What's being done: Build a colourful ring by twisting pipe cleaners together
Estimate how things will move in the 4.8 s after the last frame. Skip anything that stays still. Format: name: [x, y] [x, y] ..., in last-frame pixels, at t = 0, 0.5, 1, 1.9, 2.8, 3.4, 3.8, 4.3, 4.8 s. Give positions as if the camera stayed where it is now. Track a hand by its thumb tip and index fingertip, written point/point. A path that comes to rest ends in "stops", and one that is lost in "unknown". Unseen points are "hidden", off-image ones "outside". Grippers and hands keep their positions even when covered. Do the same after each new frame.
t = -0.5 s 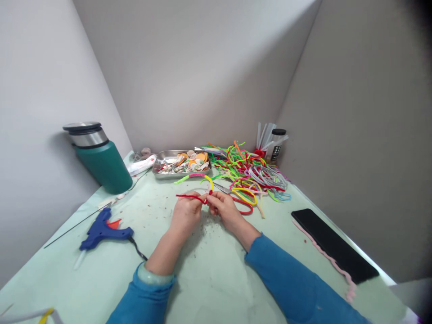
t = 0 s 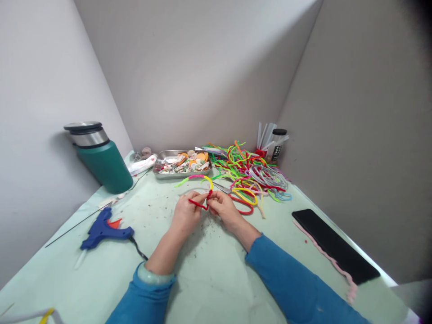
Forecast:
multicoloured pipe cleaner ring with red tail: [207, 189] [206, 192] [207, 193] [207, 192] [195, 187] [186, 180] stops
scissors with red and yellow handles: [236, 196] [236, 196] [236, 196] [236, 196] [232, 193] [220, 195] [215, 199] stops
left hand: [201, 202]/[210, 194] [204, 200]/[204, 198] [204, 199]/[206, 199] [201, 203]/[205, 200] [195, 196]/[197, 195] [187, 190]/[189, 190] [185, 188]/[187, 189] stops
right hand: [208, 201]/[208, 199] [204, 203]/[205, 201] [210, 195]/[208, 203] [210, 193]/[208, 202] [235, 199]/[235, 191] [215, 199]/[215, 187] [211, 207]/[212, 192] [219, 202]/[213, 190] [220, 200]/[213, 188]

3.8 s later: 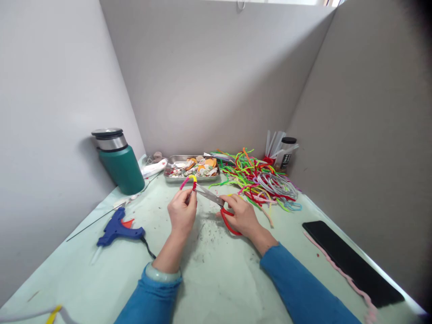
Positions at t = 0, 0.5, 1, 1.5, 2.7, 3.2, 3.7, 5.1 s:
multicoloured pipe cleaner ring with red tail: [193, 183] [193, 182] [195, 182] [195, 183] [218, 197] [220, 195] [222, 193] [219, 198]
scissors with red and yellow handles: [223, 205] [223, 204] [224, 204] [225, 204] [244, 201] stops
left hand: [194, 193]/[197, 194] [195, 191]/[196, 192] [196, 192]/[197, 191] [195, 192]/[197, 193] [212, 211]/[215, 212] [214, 208]/[217, 202] [214, 207]/[216, 202] [213, 208]/[215, 208]
right hand: [219, 213]/[220, 198] [227, 208]/[221, 196] [228, 206]/[222, 194] [225, 206]/[223, 194] [219, 202]/[221, 209] [220, 201]/[221, 207] [218, 203]/[222, 203] [220, 201]/[220, 206]

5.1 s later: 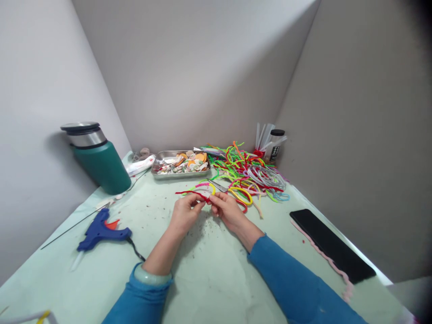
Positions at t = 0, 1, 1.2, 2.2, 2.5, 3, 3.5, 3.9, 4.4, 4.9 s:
right hand: [210, 196]/[210, 201] [212, 194]/[214, 199] [211, 195]/[212, 199] [210, 196]/[211, 200] [202, 205]/[203, 211] [203, 206]/[203, 208] [206, 205]/[208, 207] [207, 203]/[208, 205] [210, 196]/[209, 201] [211, 195]/[212, 198]

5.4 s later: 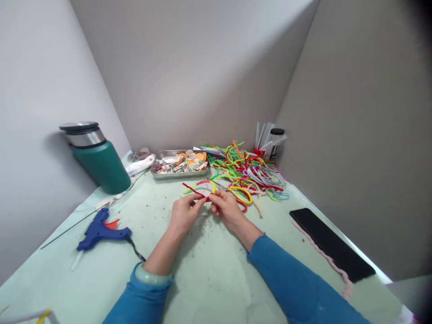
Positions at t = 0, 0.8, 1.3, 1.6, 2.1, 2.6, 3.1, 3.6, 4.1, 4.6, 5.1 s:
left hand: [205, 199]/[205, 198] [205, 202]/[205, 201] [206, 201]/[208, 200] [205, 199]/[207, 206] [207, 202]/[209, 207] [207, 203]/[208, 204] [205, 203]/[208, 202] [204, 203]/[208, 199] [204, 201]/[206, 197] [203, 202]/[208, 196] [204, 199]/[204, 199]

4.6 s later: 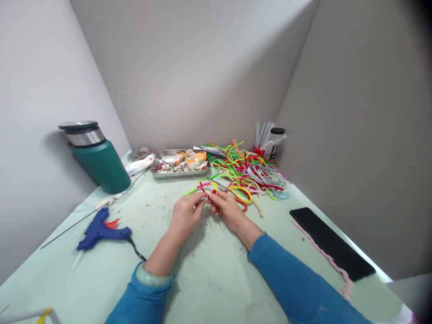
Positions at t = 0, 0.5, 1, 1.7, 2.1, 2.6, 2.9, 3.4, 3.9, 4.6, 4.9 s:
multicoloured pipe cleaner ring with red tail: [210, 190] [211, 190] [209, 191] [205, 192] [207, 194] [201, 188] [199, 187] [198, 186] [202, 187] [208, 191] [210, 190]
left hand: [204, 201]/[208, 196] [204, 199]/[205, 198] [205, 201]/[208, 198] [204, 202]/[208, 204] [204, 206]/[208, 208] [199, 199]/[200, 202] [197, 195]/[199, 200] [196, 194]/[197, 198] [199, 195]/[200, 198] [203, 202]/[204, 201] [203, 203]/[206, 200]
right hand: [210, 194]/[210, 201] [211, 194]/[211, 200] [209, 196]/[209, 204] [211, 194]/[212, 194] [212, 193]/[212, 195] [211, 198]/[211, 202] [210, 205]/[206, 203] [202, 210]/[202, 206] [207, 204]/[202, 206] [211, 194]/[209, 200] [212, 193]/[213, 201]

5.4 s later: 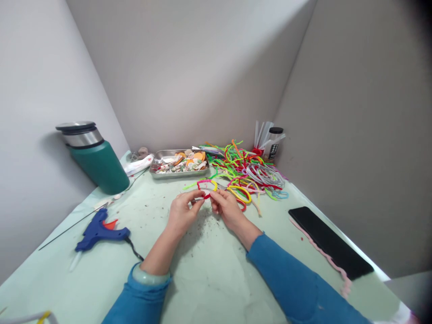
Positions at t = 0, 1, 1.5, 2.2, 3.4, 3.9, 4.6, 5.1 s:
multicoloured pipe cleaner ring with red tail: [209, 190] [209, 191] [208, 192] [195, 190] [191, 184] stops
scissors with red and yellow handles: [233, 192] [233, 192] [233, 192] [227, 192] [213, 199] stops
left hand: [202, 201]/[204, 195] [203, 201]/[205, 199] [204, 201]/[205, 201] [198, 194]/[195, 198] [191, 190]/[192, 191] stops
right hand: [212, 192]/[213, 200] [212, 193]/[213, 199] [212, 192]/[212, 199] [230, 197]/[231, 190] [210, 211]/[211, 195] [209, 211]/[209, 197] stops

